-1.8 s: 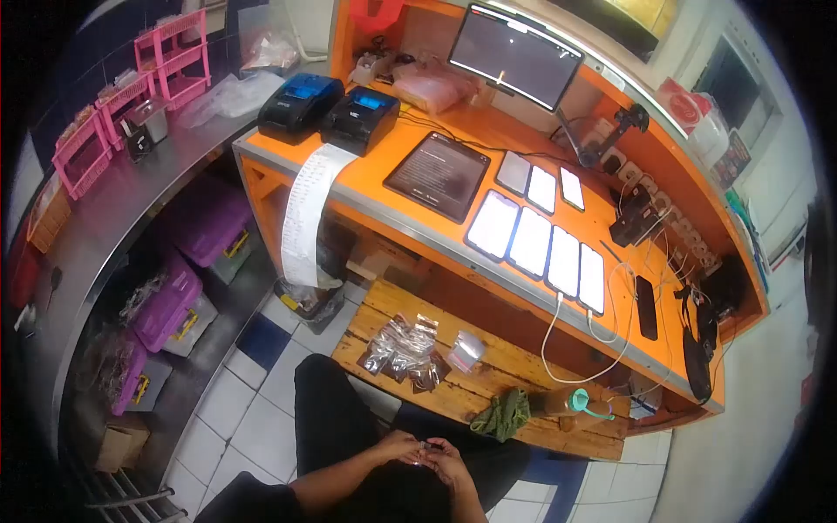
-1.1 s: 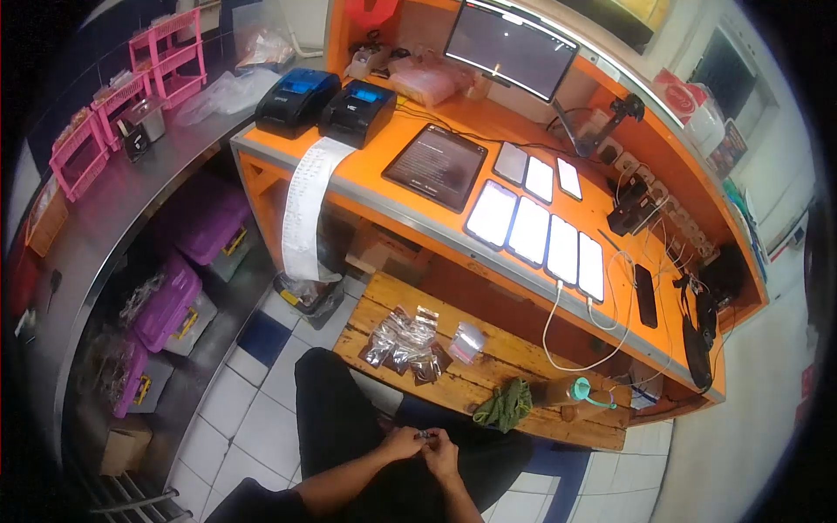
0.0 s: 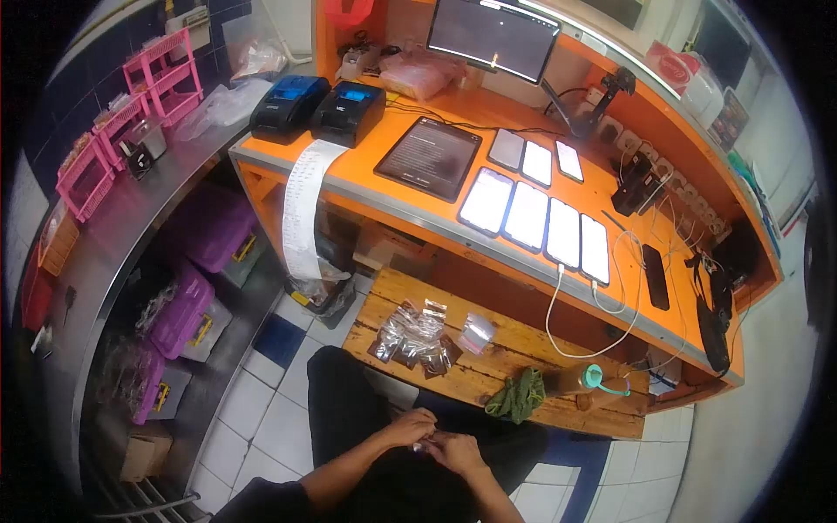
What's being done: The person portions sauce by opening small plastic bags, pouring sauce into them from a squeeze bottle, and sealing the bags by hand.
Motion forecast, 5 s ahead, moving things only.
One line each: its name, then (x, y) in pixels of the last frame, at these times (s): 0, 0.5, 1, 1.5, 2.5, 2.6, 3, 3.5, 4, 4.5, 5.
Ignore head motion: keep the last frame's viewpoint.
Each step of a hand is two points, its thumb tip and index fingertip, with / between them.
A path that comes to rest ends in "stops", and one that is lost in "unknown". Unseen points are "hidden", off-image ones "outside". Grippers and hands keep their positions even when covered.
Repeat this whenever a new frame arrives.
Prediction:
sauce squeeze bottle with teal cap: (573, 380) (573, 380) (573, 380) (573, 380) (573, 380) (573, 380) (573, 380) (573, 380) (584, 378) (587, 394) (611, 398)
small clear zip bag: (421, 443) (452, 439) (434, 424) (431, 416) (448, 447) (447, 447) (452, 442) (430, 409) (430, 417) (485, 418) (531, 424)
left hand: (432, 427)/(430, 433) (450, 447)/(455, 423) (443, 431)/(432, 416) (443, 417)/(441, 426) (452, 456)/(452, 434) (452, 458)/(449, 436) (459, 451)/(455, 433) (426, 398)/(439, 409) (424, 404)/(441, 418) (483, 407)/(495, 411) (529, 418)/(533, 420)
right hand: (426, 445)/(432, 437) (471, 421)/(444, 433) (501, 396)/(516, 381) (515, 403)/(513, 389) (471, 433)/(441, 444) (471, 433)/(441, 445) (471, 428)/(444, 438) (553, 401)/(578, 406) (566, 376)/(598, 384) (572, 394)/(603, 385) (574, 413)/(582, 411)

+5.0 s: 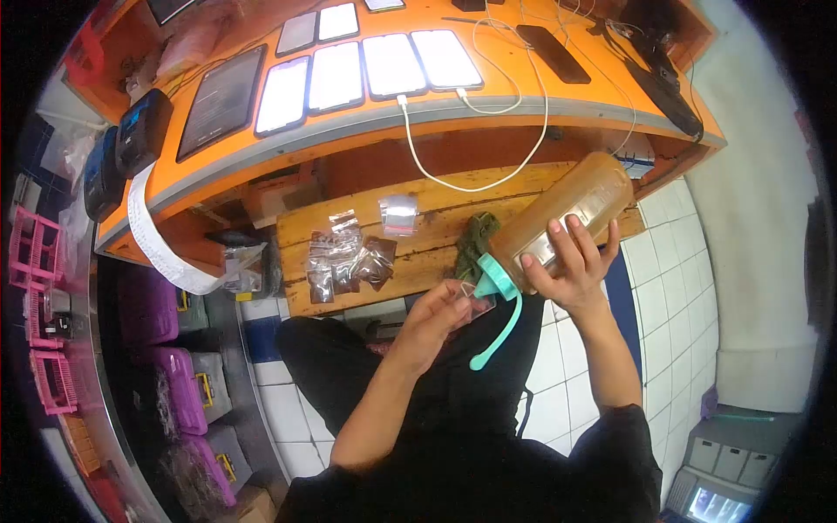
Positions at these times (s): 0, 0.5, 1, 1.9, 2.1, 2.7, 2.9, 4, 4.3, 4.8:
sauce squeeze bottle with teal cap: (556, 222) (570, 220) (578, 225) (585, 231) (586, 234) (560, 246) (538, 250) (528, 194) stops
small clear zip bag: (472, 301) (464, 319) (470, 322) (477, 318) (481, 317) (470, 315) (455, 313) (394, 323) (396, 327) (405, 331)
left hand: (462, 297)/(475, 293) (452, 291)/(486, 294) (460, 292)/(496, 301) (472, 291)/(500, 306) (474, 292)/(500, 306) (463, 297)/(490, 308) (444, 297)/(473, 311) (379, 311)/(407, 305) (386, 313)/(410, 305) (390, 331)/(393, 321)
right hand: (523, 258)/(525, 256) (527, 269)/(519, 272) (534, 265)/(522, 275) (536, 276)/(522, 280) (536, 278)/(525, 281) (530, 280)/(530, 274) (522, 274)/(527, 265) (473, 262)/(490, 240) (406, 332)/(402, 314) (404, 339)/(406, 331)

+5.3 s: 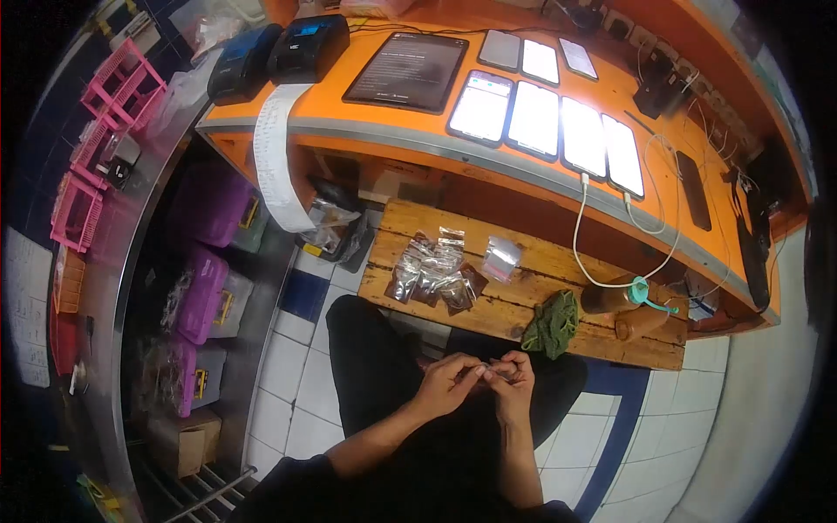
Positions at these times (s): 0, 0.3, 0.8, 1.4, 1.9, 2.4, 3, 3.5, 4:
small clear zip bag: (487, 374) (480, 373) (475, 364) (436, 272) stops
small clear zip bag: hidden hidden hidden hidden (506, 262) (592, 338) (479, 353) (473, 374) (472, 374)
left hand: (479, 370)/(480, 365) (469, 366)/(470, 363) (463, 354)/(462, 355) (406, 300)/(409, 300) (496, 344)/(491, 337) (559, 323)/(554, 318) (479, 359)/(472, 357) (469, 372)/(472, 376) (471, 373)/(470, 379)
right hand: (486, 375)/(505, 359) (489, 377)/(509, 363) (491, 367)/(504, 360) (508, 275)/(510, 268) (514, 267)/(515, 264) (595, 339)/(600, 334) (482, 361)/(488, 349) (472, 381)/(480, 372) (474, 383)/(479, 372)

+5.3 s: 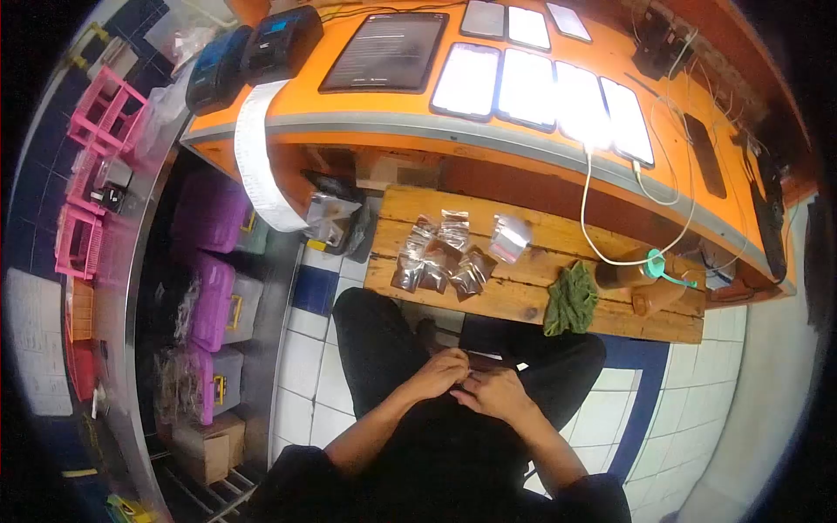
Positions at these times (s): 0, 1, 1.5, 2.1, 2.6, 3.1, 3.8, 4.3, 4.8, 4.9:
sauce squeeze bottle with teal cap: (626, 271) (626, 271) (626, 271) (619, 303) (643, 316) (661, 325) (674, 350) stops
small clear zip bag: (467, 378) (477, 359) (472, 358) (508, 356) (556, 359) (549, 375) (554, 386) (557, 387) (565, 382) (565, 379)
left hand: (465, 370)/(461, 374) (474, 345)/(489, 349) (468, 345)/(482, 353) (503, 353)/(517, 349) (549, 362)/(562, 344) (557, 348)/(572, 364) (570, 364)/(587, 364) (569, 367)/(586, 360) (574, 369)/(587, 355) (574, 366)/(588, 352)
right hand: (460, 392)/(466, 384) (560, 303)/(573, 293) (617, 276)/(651, 283) (617, 301)/(649, 292) (628, 329)/(634, 334) (617, 350)/(620, 359) (629, 366)/(623, 373) stops

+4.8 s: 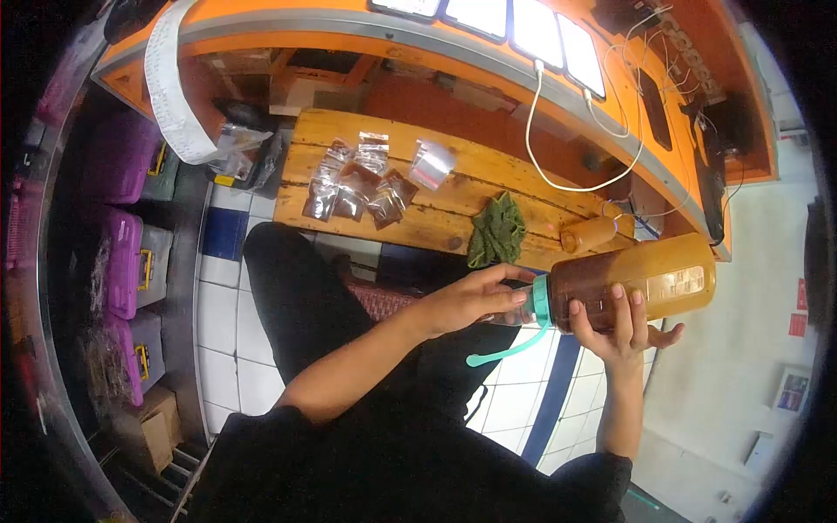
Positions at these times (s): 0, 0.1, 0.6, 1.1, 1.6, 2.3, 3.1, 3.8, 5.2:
sauce squeeze bottle with teal cap: (625, 284) (626, 283) (610, 280) (581, 273) (571, 219) stops
small clear zip bag: (510, 311) (510, 309) (505, 299) (495, 287) (441, 273) (420, 293) (413, 301) (403, 299) (328, 156)
left hand: (522, 296)/(531, 282) (522, 293)/(531, 280) (516, 279)/(527, 269) (505, 270)/(514, 260) (447, 253)/(467, 251) (423, 278)/(433, 268) (412, 300)/(410, 299) (384, 292)/(384, 290) (434, 238)/(426, 217)
right hand: (572, 299)/(576, 300) (574, 298)/(577, 299) (571, 291)/(576, 285) (566, 283)/(575, 271) (558, 215)/(591, 224) (444, 297)/(449, 287) (418, 304)/(439, 279) (416, 308)/(439, 287) (444, 247)/(438, 242)

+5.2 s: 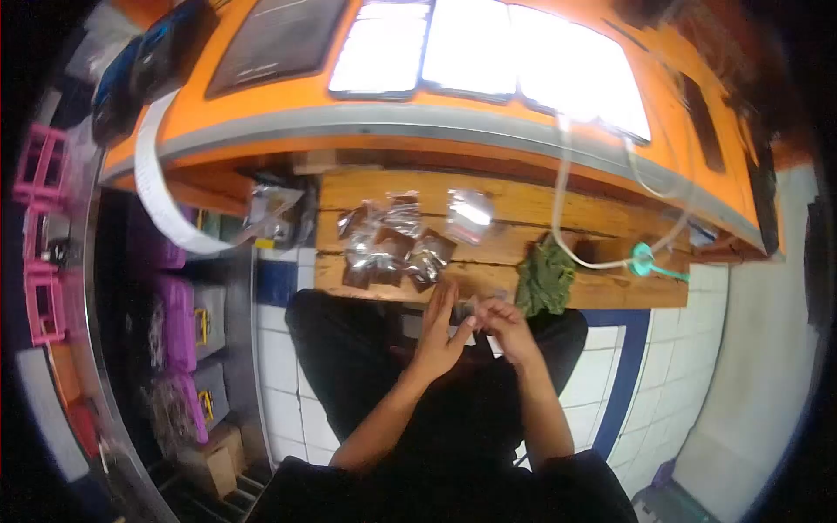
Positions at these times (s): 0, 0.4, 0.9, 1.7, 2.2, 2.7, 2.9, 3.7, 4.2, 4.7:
sauce squeeze bottle with teal cap: (615, 255) (615, 255) (615, 255) (615, 255) (615, 255) (615, 255) (615, 255) (615, 255) (614, 261) (625, 341)
green cloth: (544, 275) (544, 275) (544, 275) (544, 275) (544, 275) (544, 275) (544, 275) (549, 276) (553, 289) (553, 289)
small clear zip bag: (472, 311) (467, 353) (454, 369) (449, 359) (433, 380) (431, 384) (446, 392) (437, 347) (472, 365) (520, 388)
left hand: (468, 316)/(459, 293) (471, 346)/(464, 342) (451, 360)/(446, 356) (444, 360)/(439, 358) (433, 366)/(431, 370) (429, 361)/(426, 362) (446, 378)/(441, 363) (444, 355)/(450, 343) (474, 370)/(479, 360) (514, 396)/(525, 378)
right hand: (483, 316)/(476, 312) (481, 345)/(475, 341) (458, 369)/(461, 353) (451, 362)/(454, 350) (425, 403)/(433, 394) (431, 391)/(420, 383) (460, 381)/(440, 381) (531, 292)/(550, 276) (597, 265)/(631, 258) (599, 356)/(604, 369)

